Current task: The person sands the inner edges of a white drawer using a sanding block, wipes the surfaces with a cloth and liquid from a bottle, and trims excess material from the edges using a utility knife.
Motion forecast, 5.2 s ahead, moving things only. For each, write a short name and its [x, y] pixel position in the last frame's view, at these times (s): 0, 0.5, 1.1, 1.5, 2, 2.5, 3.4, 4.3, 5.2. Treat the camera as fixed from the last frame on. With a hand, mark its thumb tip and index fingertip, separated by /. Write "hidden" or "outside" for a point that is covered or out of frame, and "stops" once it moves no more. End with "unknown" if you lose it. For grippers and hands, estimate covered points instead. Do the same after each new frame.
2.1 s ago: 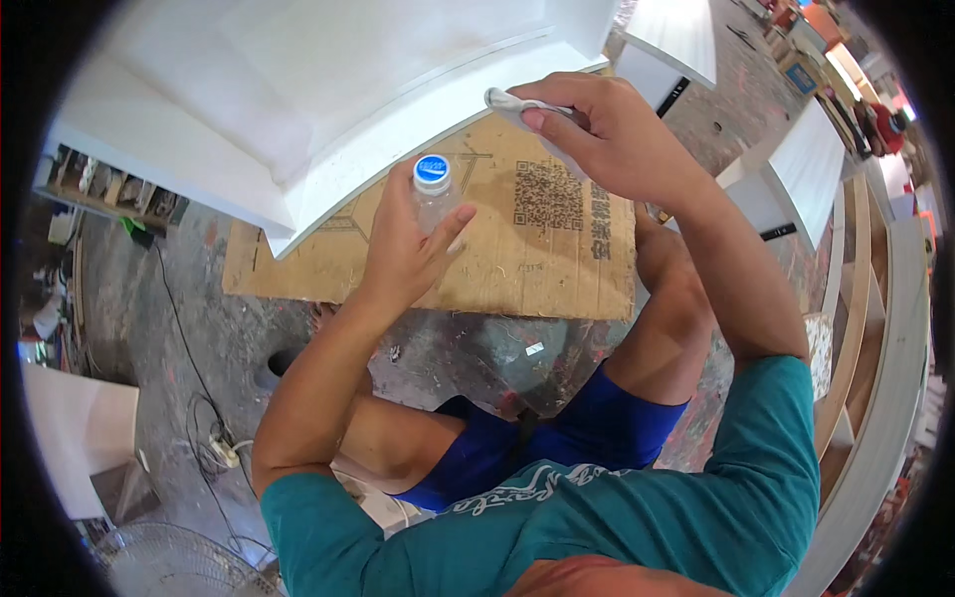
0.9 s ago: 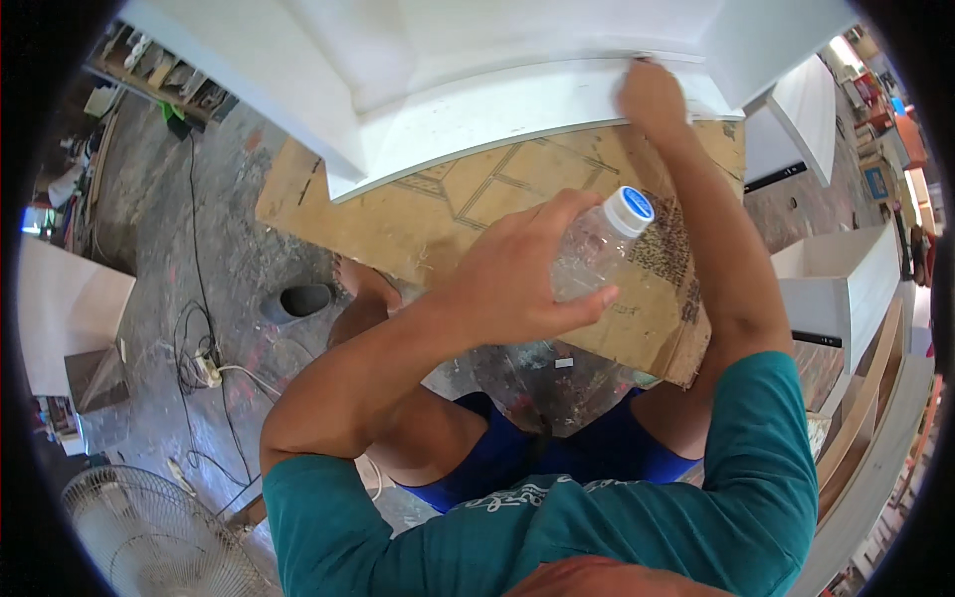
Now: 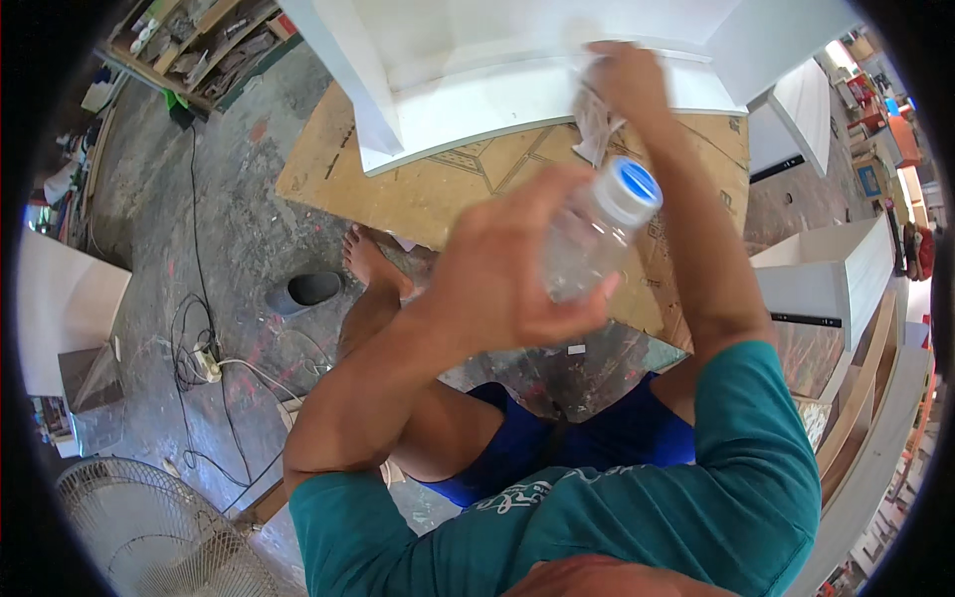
clear plastic bottle with blue and white cap: [594, 233] [219, 177] [306, 132] [308, 126] [305, 130] [310, 133] [280, 138] stops
white cloth rag: [594, 113] [574, 123] [521, 107] [430, 96] [470, 122] [701, 86] [693, 126] stops
red utility knife: hidden hidden hidden hidden hidden hidden [670, 188] [670, 188] [648, 180]
left hand: [596, 274]/[583, 176] [230, 133]/[179, 143] [344, 115]/[281, 113] [341, 116]/[278, 115] [338, 120]/[279, 117] [338, 122]/[273, 121] [241, 99]/[183, 93] [496, 215]/[539, 192] [362, 302]/[388, 262]
right hand: [595, 76]/[581, 58] [589, 104]/[580, 94] [439, 114]/[444, 108] [452, 114]/[422, 104] [428, 161]/[426, 137] [658, 89]/[661, 76] [747, 363]/[744, 362] [639, 239]/[651, 222] [645, 194]/[659, 190]

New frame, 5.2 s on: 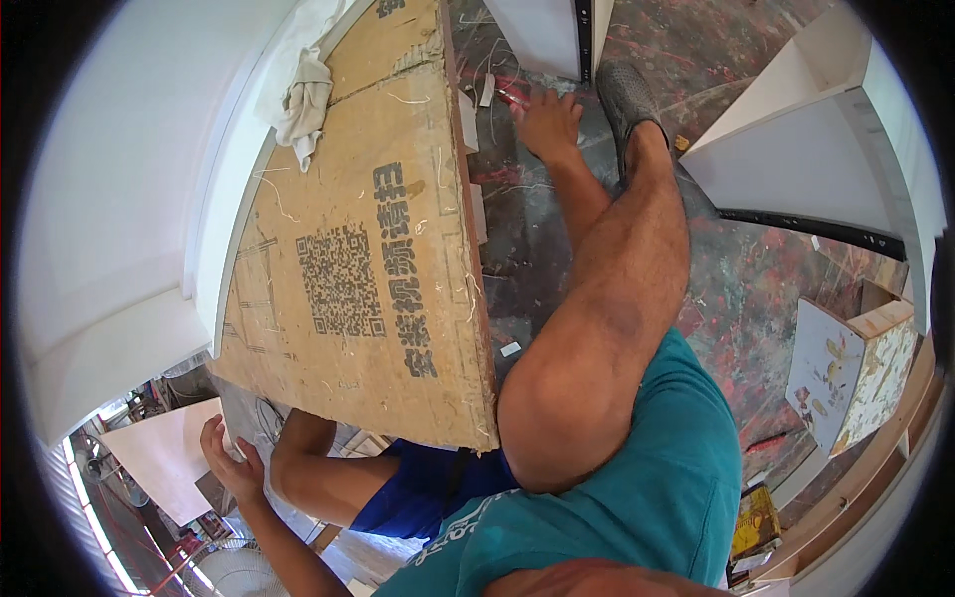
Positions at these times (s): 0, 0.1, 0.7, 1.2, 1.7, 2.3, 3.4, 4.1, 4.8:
red utility knife: [512, 93] [519, 109] [555, 242] [609, 266] hidden [230, 249] [211, 289] [200, 291] [212, 295]
left hand: [234, 439]/[219, 424] [233, 439]/[218, 425] [186, 398]/[161, 401] [153, 328]/[141, 338] [154, 331]/[146, 328] [157, 336]/[146, 326] [173, 361]/[158, 354] stops
right hand: [520, 110]/[541, 90] [525, 134]/[537, 118] [582, 286]/[584, 276] [695, 346]/[705, 340] [806, 536]/[875, 464] [237, 271]/[238, 232] [230, 288]/[215, 269] [216, 306]/[225, 270] [225, 294]/[220, 272]

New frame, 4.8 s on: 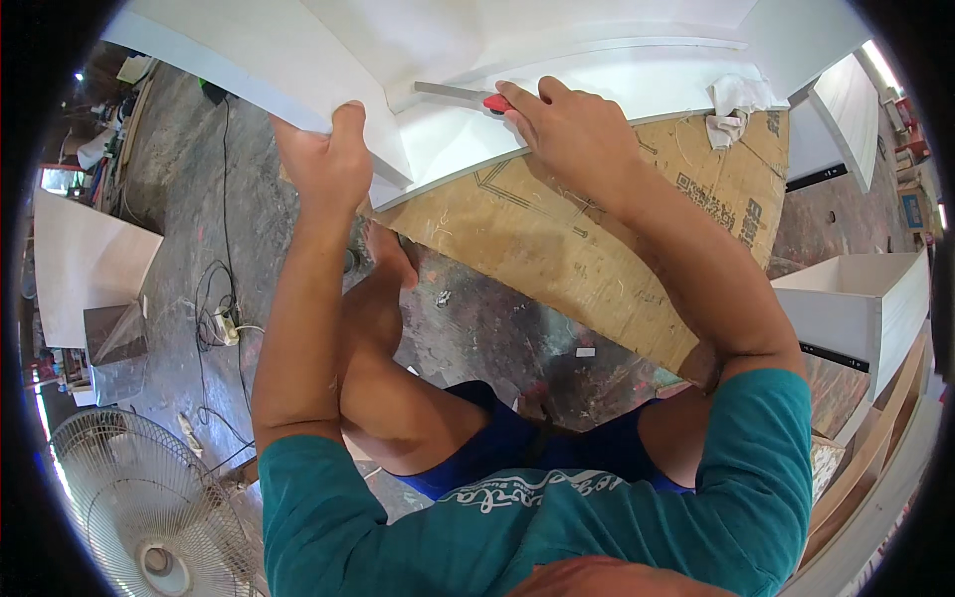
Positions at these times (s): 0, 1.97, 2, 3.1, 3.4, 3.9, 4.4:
red utility knife: [492, 101] [492, 86] [492, 85] [493, 89] [486, 90] [489, 89] [498, 82]
right hand: [517, 118]/[515, 95] [538, 113]/[513, 84] [538, 112]/[513, 83] [518, 111]/[512, 87] [511, 116]/[506, 90] [515, 119]/[506, 86] [526, 94]/[522, 74]

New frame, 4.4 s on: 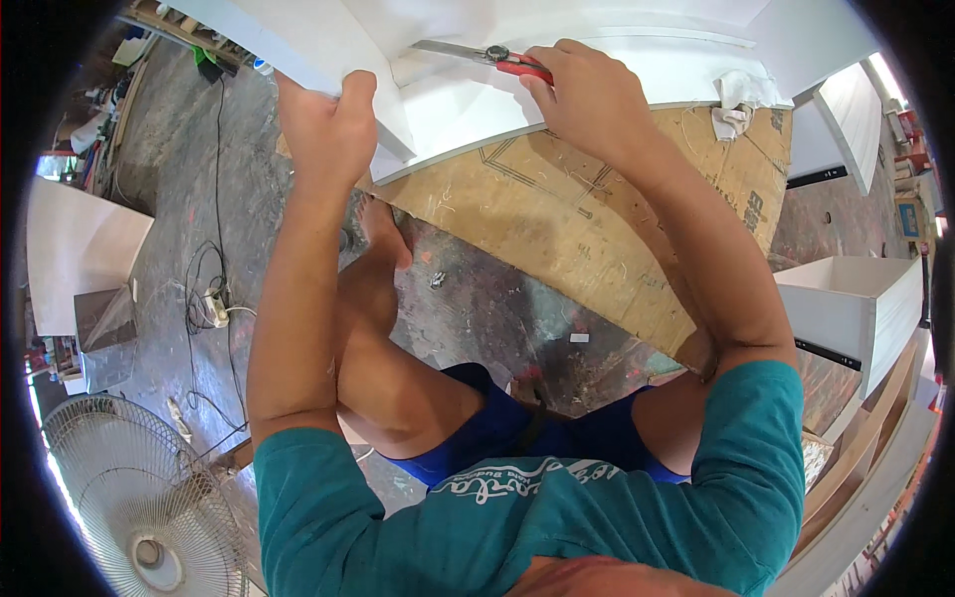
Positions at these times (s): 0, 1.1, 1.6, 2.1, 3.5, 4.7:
red utility knife: [507, 60] [501, 70] [501, 67] [502, 47] [534, 61] [546, 49]
right hand: [536, 73]/[532, 53] [517, 93]/[518, 64] [519, 92]/[519, 59] [525, 76]/[528, 54] [546, 83]/[555, 60] [559, 70]/[570, 54]

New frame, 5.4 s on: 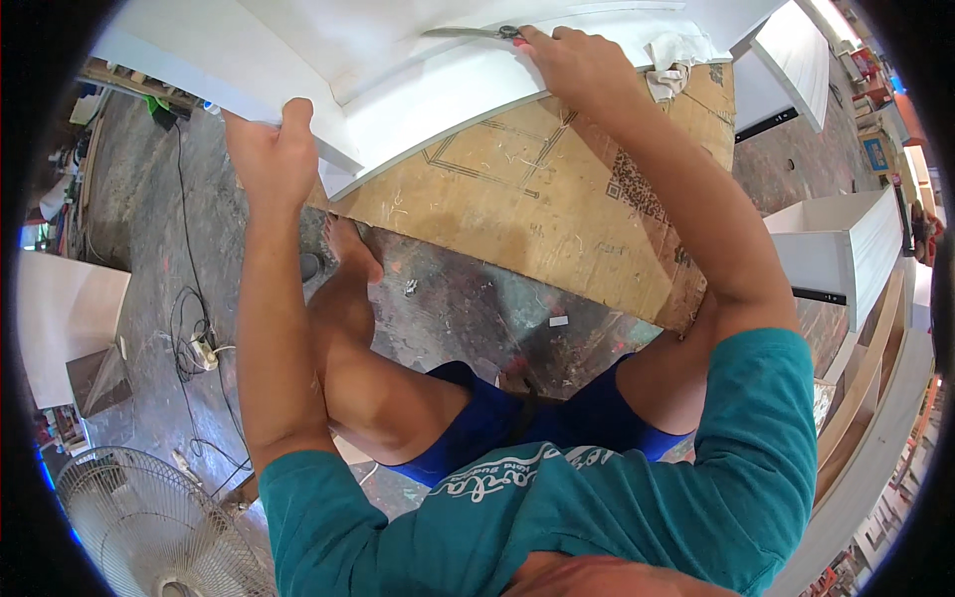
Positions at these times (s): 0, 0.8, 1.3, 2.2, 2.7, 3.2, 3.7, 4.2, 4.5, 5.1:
red utility knife: [510, 33] [643, 25] [643, 66] [656, 65] [684, 70] [702, 79] [711, 90] [717, 91] [718, 92] [688, 88]
left hand: [299, 99]/[272, 78] [285, 103]/[280, 92] [251, 117]/[249, 105] [240, 122]/[238, 111] stops
right hand: [530, 52]/[534, 32] [655, 40]/[655, 25] [653, 89]/[658, 65] [661, 89]/[668, 75] [686, 88]/[693, 79] [702, 99]/[711, 89] [720, 116]/[716, 99] [721, 122]/[722, 99] [721, 124]/[723, 99] [693, 119]/[689, 96]

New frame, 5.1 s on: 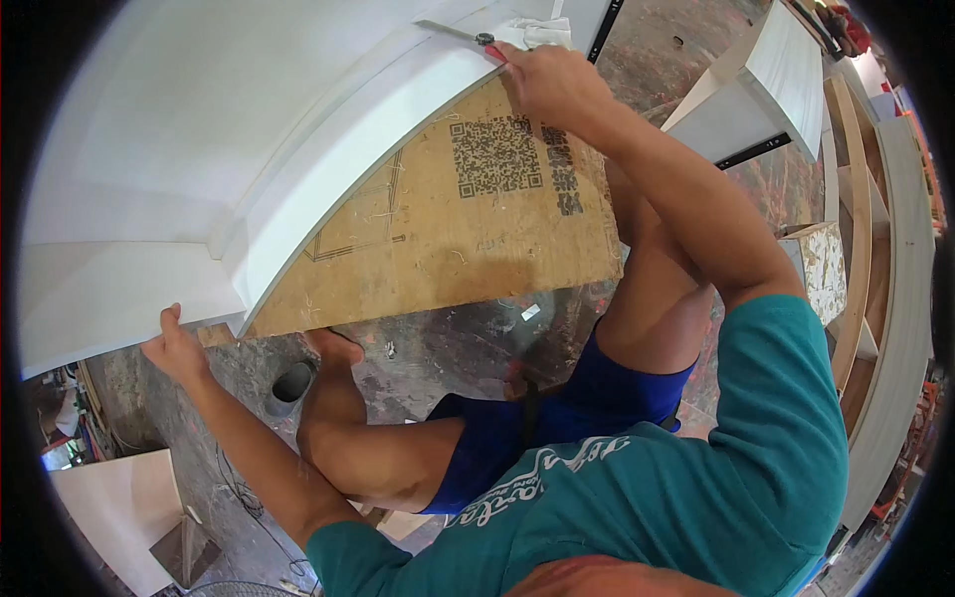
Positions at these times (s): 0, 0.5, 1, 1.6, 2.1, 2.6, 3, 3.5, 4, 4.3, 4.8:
red utility knife: [488, 43] [486, 41] [484, 41] [496, 36] [520, 25] [522, 19] [523, 18] [503, 20] [506, 26] [533, 19] [524, 21]
right hand: [510, 68]/[497, 49] [521, 80]/[506, 44] [512, 63]/[500, 46] [521, 55]/[512, 38] [537, 47]/[537, 31] [541, 49]/[543, 30] [539, 47]/[544, 31] [532, 50]/[536, 27] [538, 47]/[516, 19] [548, 41]/[531, 15] [545, 56]/[537, 22]

